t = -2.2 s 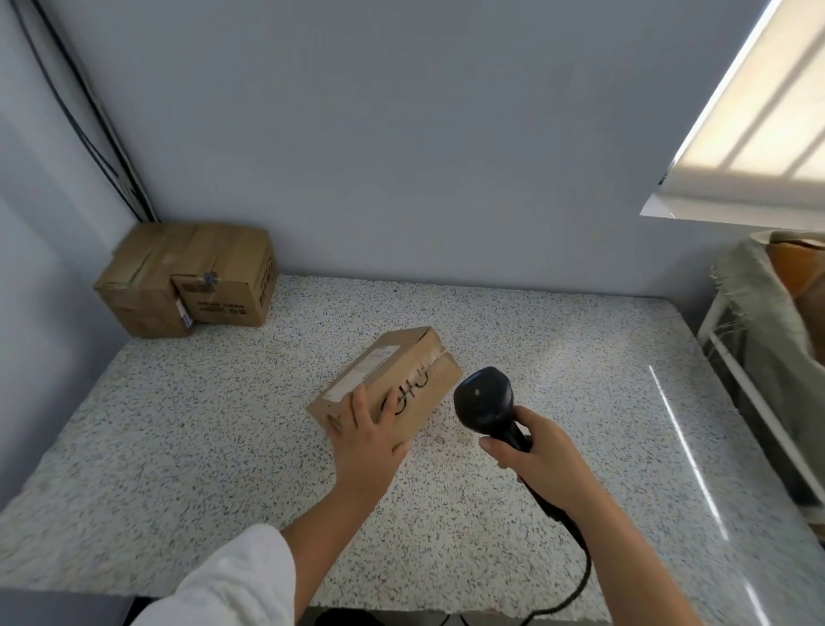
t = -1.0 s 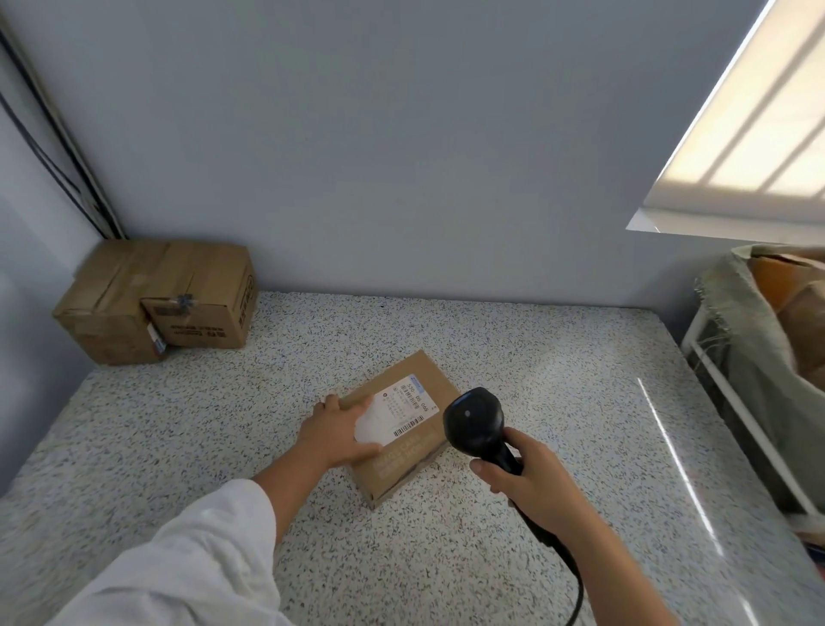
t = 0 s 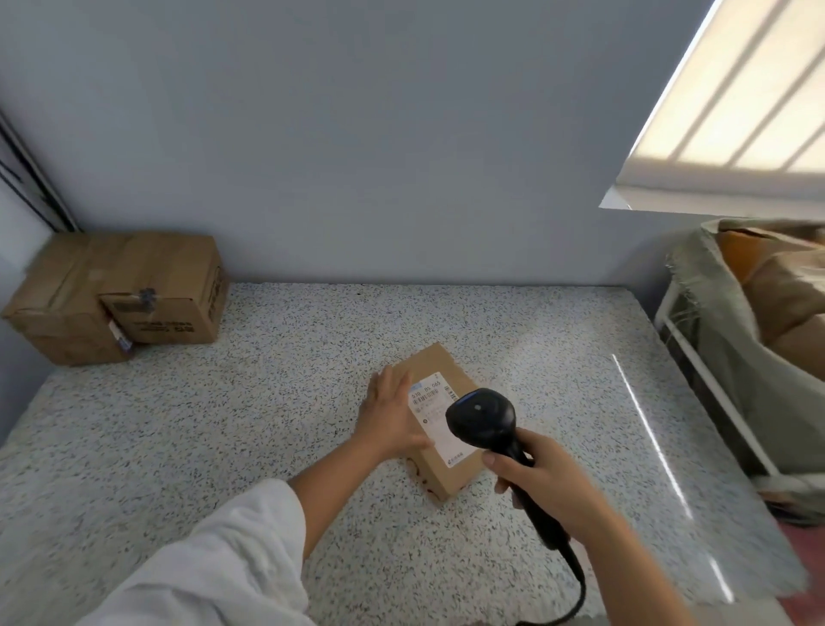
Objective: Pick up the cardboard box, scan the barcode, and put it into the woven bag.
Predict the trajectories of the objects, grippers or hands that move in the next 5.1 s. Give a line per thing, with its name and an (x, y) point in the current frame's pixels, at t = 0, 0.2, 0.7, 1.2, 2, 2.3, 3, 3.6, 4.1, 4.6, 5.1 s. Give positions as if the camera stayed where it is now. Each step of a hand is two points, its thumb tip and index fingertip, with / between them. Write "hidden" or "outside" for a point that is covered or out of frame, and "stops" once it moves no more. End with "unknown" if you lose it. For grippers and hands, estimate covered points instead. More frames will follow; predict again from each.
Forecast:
black barcode scanner: (501, 444) (507, 445) (481, 458) (481, 466) (477, 459) (490, 454) (552, 462) (586, 477) (731, 531) outside outside
cardboard box marked OIO: (436, 421) (439, 423) (443, 428) (446, 426) (448, 426) (444, 441) (431, 450) (426, 447) (447, 419) (587, 420) (695, 325)
left hand: (431, 438)/(404, 363) (426, 449)/(410, 375) (448, 465)/(405, 401) (441, 467)/(403, 399) (434, 462)/(403, 390) (403, 466)/(436, 363) (381, 432)/(453, 366) (402, 467)/(441, 382) (462, 491)/(453, 375) (639, 564)/(649, 397) outside
right hand: (480, 459)/(481, 449) (484, 458)/(484, 452) (462, 475)/(467, 470) (462, 486)/(467, 481) (458, 481)/(461, 467) (468, 475)/(471, 455) (531, 480)/(531, 457) (560, 486)/(563, 467) (695, 543)/(697, 511) outside outside

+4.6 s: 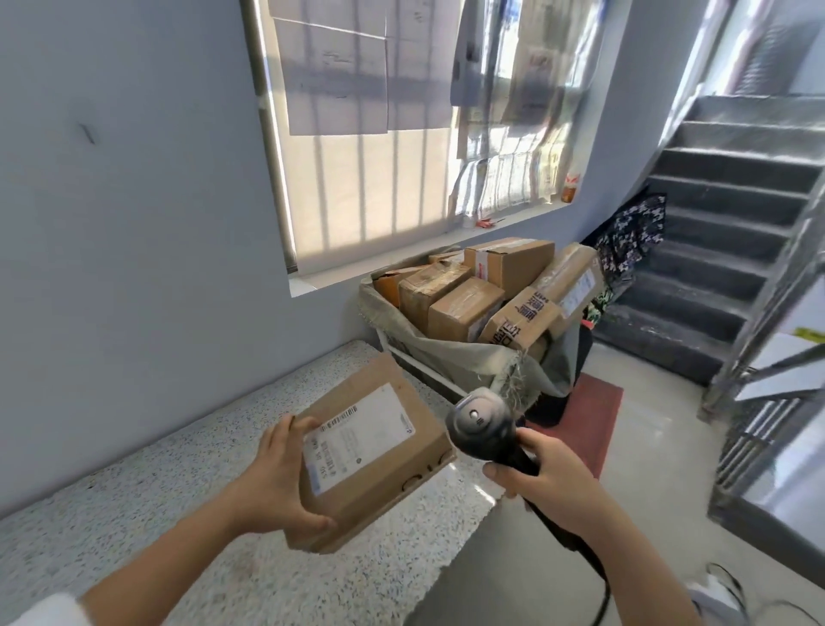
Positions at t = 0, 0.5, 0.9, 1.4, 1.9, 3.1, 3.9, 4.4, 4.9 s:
black barcode scanner: (500, 445) (601, 334) (595, 273) (542, 233) (532, 231) (535, 238) (540, 286) (451, 401) (282, 558)
cardboard box marked OIO: (366, 452) (392, 343) (388, 279) (392, 272) (379, 285) (385, 281) (373, 270) (373, 270) hidden
left hand: (341, 526)/(320, 414) (441, 379)/(393, 308) (458, 285)/(406, 241) (438, 251)/(406, 226) (423, 247)/(409, 233) (430, 249)/(416, 242) (468, 348)/(438, 345) (377, 521)/(330, 514) outside
right hand: (480, 470)/(480, 448) (587, 356)/(580, 335) (584, 289)/(584, 280) (535, 244)/(532, 236) (529, 240)/(524, 234) (529, 248)/(528, 242) (543, 301)/(539, 298) (462, 428)/(443, 413) (289, 607)/(270, 567)

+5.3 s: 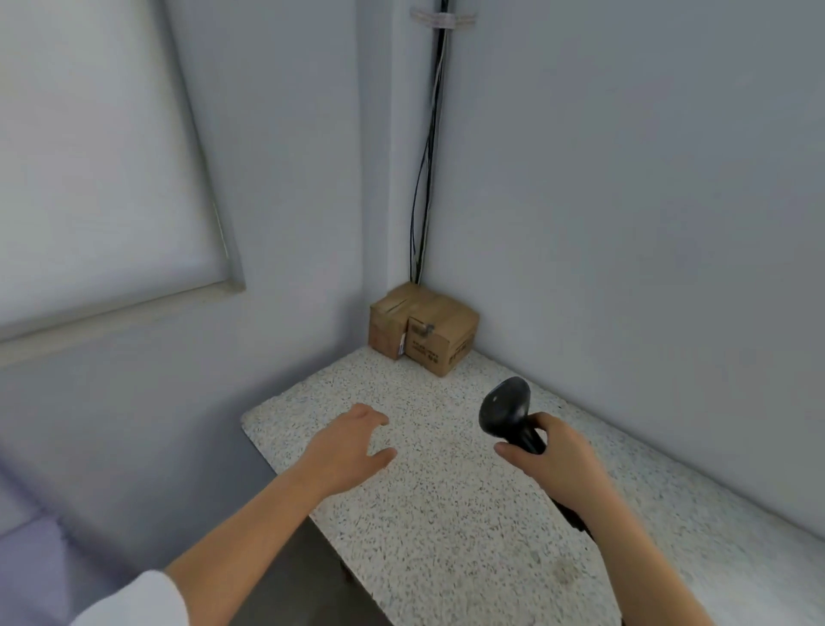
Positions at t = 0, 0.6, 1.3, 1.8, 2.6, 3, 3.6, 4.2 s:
black barcode scanner: (517, 428) (493, 335) (504, 345) (508, 352) (538, 407) (587, 433) (602, 459) (604, 461)
cardboard box with blue handwriting on label: (442, 333) (442, 333) (443, 330) (449, 346) (488, 416) (540, 441) (556, 441) (554, 447)
left hand: (399, 446)/(392, 413) (444, 345)/(422, 309) (460, 341)/(435, 307) (458, 359)/(441, 320) (468, 419)/(455, 383) (516, 450)/(534, 426) (549, 480)/(559, 447) (532, 457)/(562, 446)
right hand: (493, 440)/(512, 425) (474, 342)/(495, 336) (486, 348)/(504, 344) (490, 353)/(508, 351) (515, 410)/(533, 405) (561, 437)/(580, 429) (581, 458)/(587, 464) (582, 457)/(587, 469)

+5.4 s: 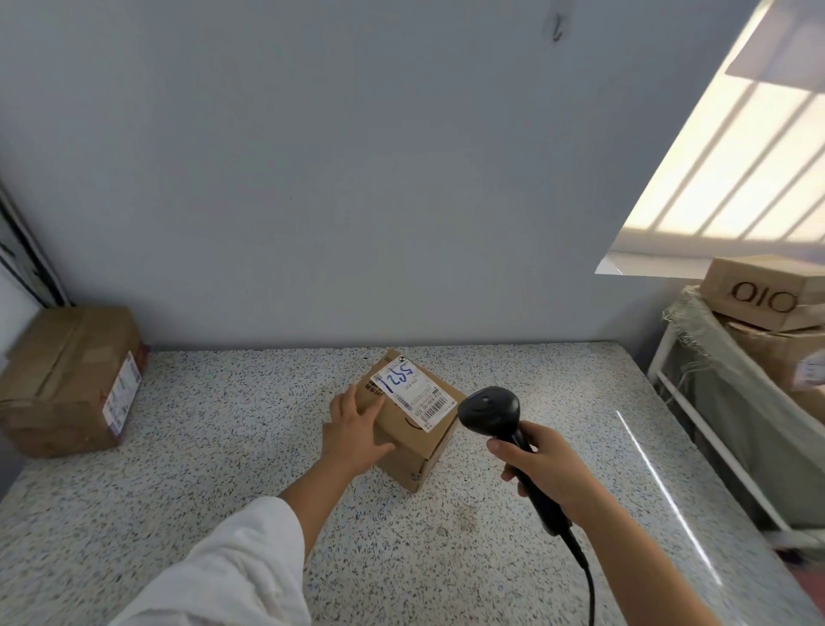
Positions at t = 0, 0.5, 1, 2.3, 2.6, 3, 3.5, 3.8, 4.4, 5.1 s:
black barcode scanner: (508, 434) (516, 434) (551, 430) outside outside outside outside outside outside outside
cardboard box with blue handwriting on label: (409, 417) (426, 434) (429, 427) outside outside outside outside outside outside outside
left hand: (395, 442)/(380, 389) (414, 458)/(396, 393) (414, 478)/(426, 377) outside outside outside outside outside outside (714, 485)/(682, 452)
right hand: (484, 448)/(488, 445) (494, 447)/(497, 444) (527, 443)/(531, 434) outside outside outside outside outside outside outside

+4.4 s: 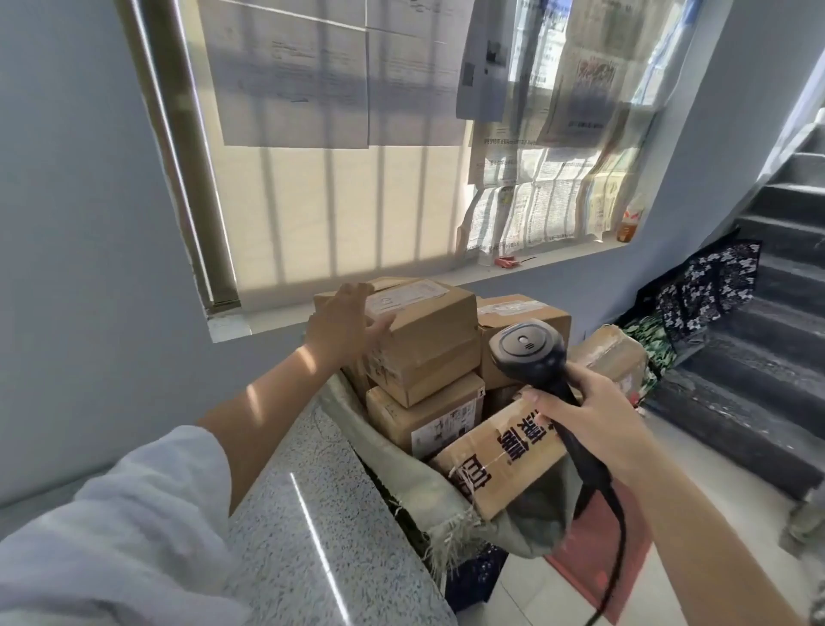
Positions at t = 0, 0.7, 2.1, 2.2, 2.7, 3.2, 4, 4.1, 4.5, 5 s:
black barcode scanner: (541, 376) (173, 556) outside outside outside outside outside outside outside outside
left hand: (393, 314)/(370, 284) outside/(7, 592) outside outside outside outside outside outside outside outside
right hand: (520, 394)/(523, 381) (137, 611)/(159, 570) outside outside outside outside outside outside outside outside

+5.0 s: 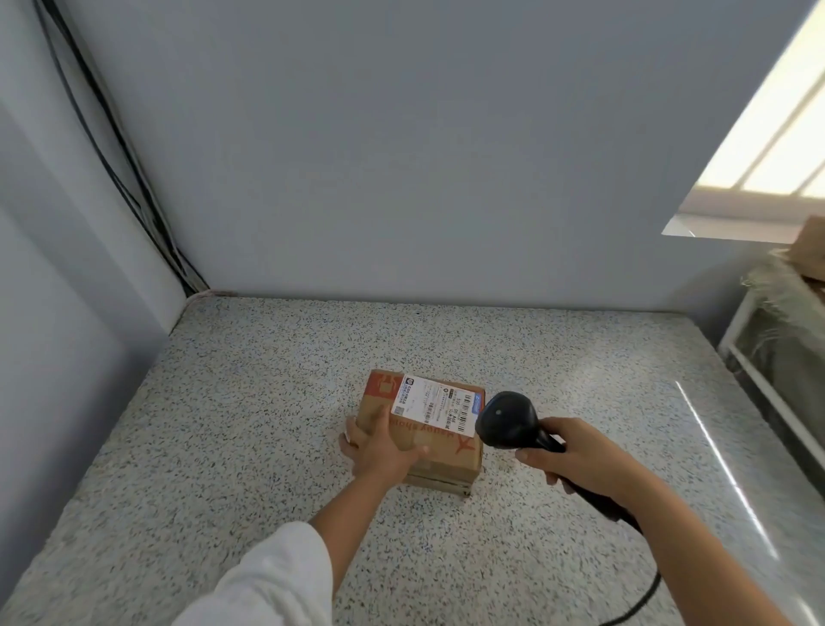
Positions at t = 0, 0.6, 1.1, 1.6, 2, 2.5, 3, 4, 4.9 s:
black barcode scanner: (526, 435) (528, 439) (524, 434) (523, 433) (523, 433) (543, 433) (569, 470) outside outside
cardboard box with red print: (420, 428) (424, 426) (423, 425) (422, 426) (423, 425) (424, 421) (438, 425) outside outside
left hand: (426, 447)/(384, 401) (445, 456)/(413, 401) (443, 458)/(413, 402) (445, 458)/(414, 403) (446, 458)/(412, 402) (388, 463)/(422, 371) (409, 464)/(436, 383) outside outside
right hand: (515, 451)/(519, 448) (518, 460)/(522, 457) (516, 456)/(519, 451) (515, 457)/(520, 453) (515, 459)/(516, 449) (530, 459)/(530, 435) (549, 495)/(552, 461) outside outside

